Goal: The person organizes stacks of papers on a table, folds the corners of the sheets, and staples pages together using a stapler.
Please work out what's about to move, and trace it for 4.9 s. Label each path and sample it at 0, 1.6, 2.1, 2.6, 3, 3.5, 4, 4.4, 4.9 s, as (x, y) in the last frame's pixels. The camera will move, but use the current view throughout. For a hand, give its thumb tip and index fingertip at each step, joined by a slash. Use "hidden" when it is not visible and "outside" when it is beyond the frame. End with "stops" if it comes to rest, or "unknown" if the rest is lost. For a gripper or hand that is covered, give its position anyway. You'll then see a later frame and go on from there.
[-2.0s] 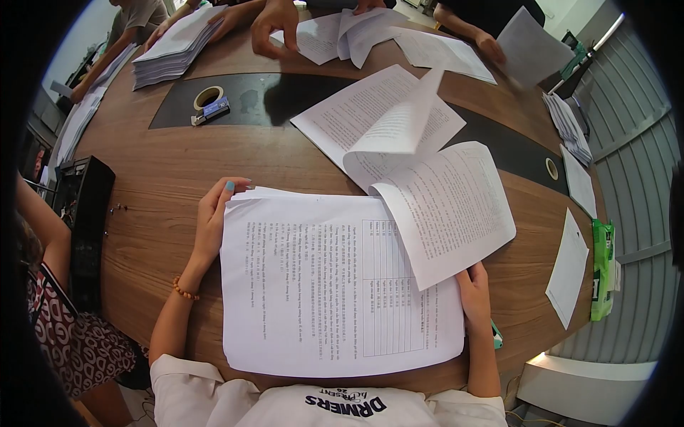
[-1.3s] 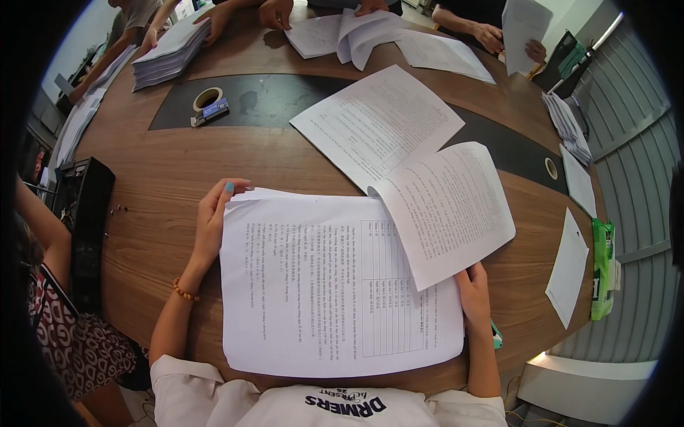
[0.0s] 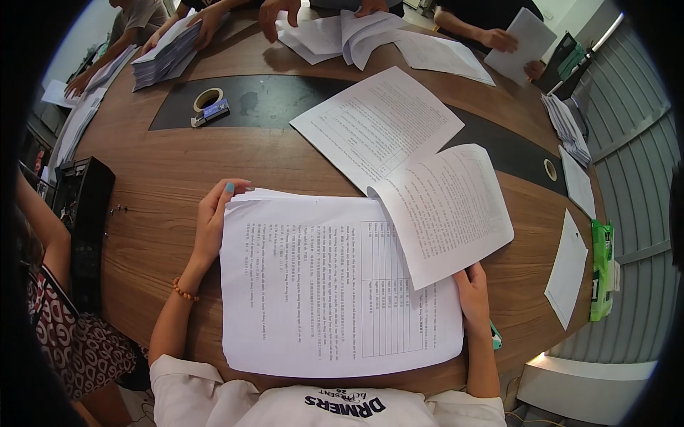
left hand: (230, 185)/(248, 188) (230, 185)/(248, 188) (230, 185)/(248, 188) (244, 213)/(255, 194) (247, 223)/(256, 188) (406, 250)/(414, 206) (411, 260)/(425, 205) (410, 259)/(426, 196) (411, 262)/(428, 206)
right hand: (451, 263)/(449, 249) (450, 260)/(456, 231) unknown

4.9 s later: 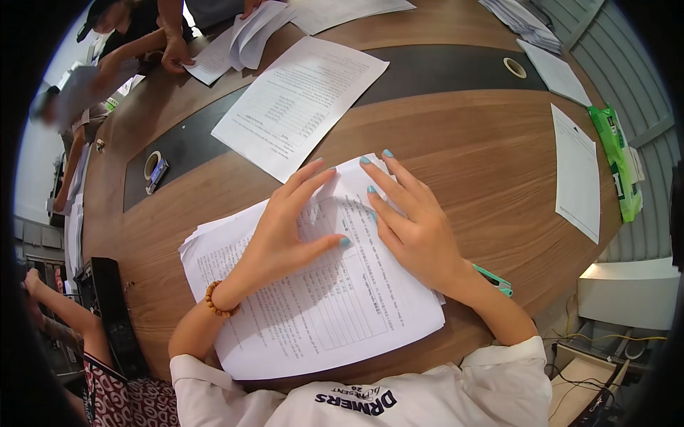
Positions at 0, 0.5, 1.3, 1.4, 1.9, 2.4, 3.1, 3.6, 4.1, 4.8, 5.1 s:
set of printed sheets: (314, 274) (313, 284) (313, 289) (313, 291) (313, 288) (313, 294) (313, 293) (312, 294) (312, 292) (312, 291) (313, 285)
left hand: (340, 242)/(333, 177) (329, 239)/(319, 194) (323, 260)/(331, 250) (328, 261)/(334, 247) (317, 249)/(321, 237) (332, 257)/(328, 242) (329, 267)/(327, 252) (330, 263)/(328, 250) (328, 256)/(329, 243) (331, 257)/(330, 245) (319, 235)/(321, 192)
right hand: (381, 214)/(379, 199) (390, 198)/(391, 160) (386, 203)/(383, 168) (384, 206)/(379, 176) (397, 203)/(394, 173) (383, 217)/(370, 194) (385, 203)/(375, 180) (385, 203)/(374, 183) (389, 195)/(386, 167) (382, 213)/(382, 183) (381, 213)/(380, 184)

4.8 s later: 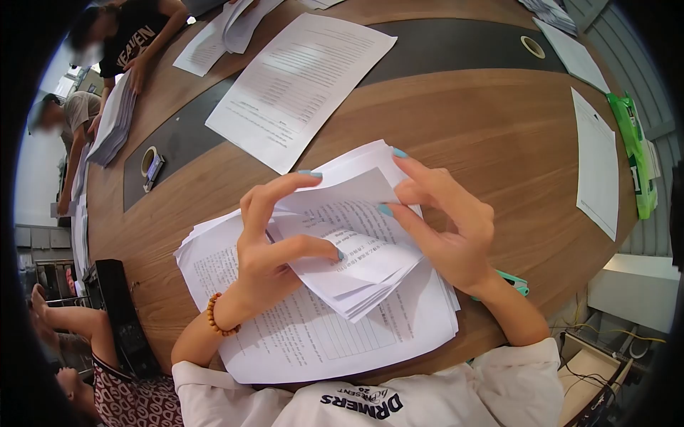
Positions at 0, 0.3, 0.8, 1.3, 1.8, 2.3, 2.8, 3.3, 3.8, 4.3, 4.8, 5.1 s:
mint green stapler: (510, 283) (510, 283) (510, 283) (510, 283) (510, 283) (510, 283) (510, 283) (510, 283) (449, 166) (417, 167) (410, 168) (421, 163)
left hand: (334, 262)/(332, 252) (320, 238)/(319, 193) (338, 179)/(357, 152) (342, 181)/(354, 148) (349, 187)/(363, 152) (352, 190)/(371, 148) (360, 181)/(377, 133) (359, 174)/(377, 152) (354, 185)/(363, 142) (356, 184)/(359, 140) stops
right hand: (391, 213)/(391, 181) (390, 215)/(389, 182) (388, 179)/(382, 161) (485, 293)/(503, 245) (398, 173)/(385, 145) (395, 189)/(388, 144) (401, 185)/(397, 142) (502, 286)/(513, 247) (442, 186)/(445, 148) (413, 190)/(421, 163) (401, 192)/(423, 170) (419, 184)/(425, 160)

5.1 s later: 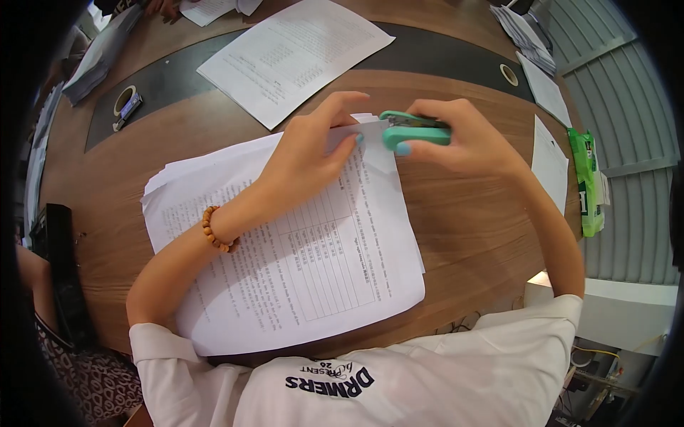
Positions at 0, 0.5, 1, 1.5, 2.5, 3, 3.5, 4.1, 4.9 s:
mint green stapler: (414, 130) (504, 173) (481, 170) (463, 165) (465, 164) (466, 163) (472, 161) (476, 162) (477, 167)
set of printed sheets: (289, 242) (266, 114) (108, 98) stops
left hand: (350, 142)/(366, 100) (190, 35)/(206, 30) (143, 29)/(153, 32) (126, 159)/(132, 153) (138, 169)/(144, 166) (137, 169)/(143, 166) (138, 167)/(144, 164) (137, 168)/(143, 165) (127, 200)/(152, 171)
right hand: (408, 146)/(413, 132) (501, 163)/(488, 163) (473, 168)/(468, 169) (454, 167)/(470, 147) (459, 168)/(471, 152) (462, 165)/(472, 150) (465, 162)/(478, 149) (469, 161)/(483, 148) (401, 157)/(382, 135)

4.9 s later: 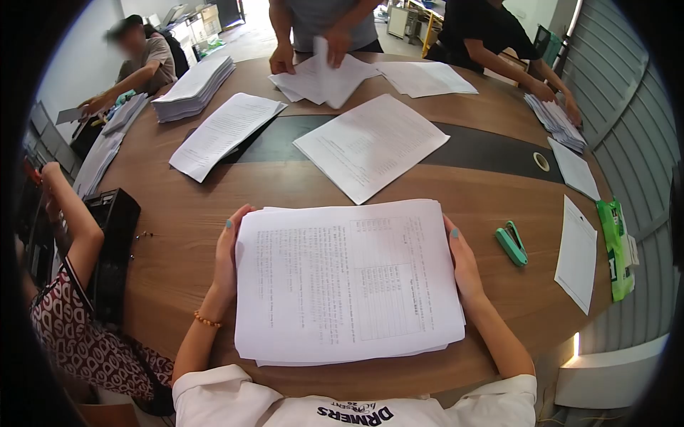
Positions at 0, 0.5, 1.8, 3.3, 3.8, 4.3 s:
left hand: (228, 219)/(251, 207) (213, 219)/(221, 197) unknown
right hand: (452, 230)/(438, 216) (461, 234)/(444, 220) (570, 402)/(623, 315) (474, 210)/(470, 196) stops

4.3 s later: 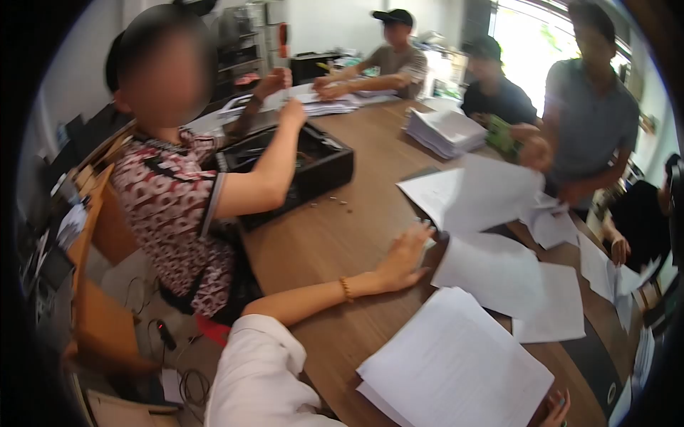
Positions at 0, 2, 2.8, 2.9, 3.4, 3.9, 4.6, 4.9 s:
right hand: (563, 400)/(565, 389) (562, 404)/(566, 392) (563, 403)/(567, 392) (563, 403)/(566, 392) outside/(565, 419) outside (472, 374)/(470, 364) (475, 370)/(474, 360)

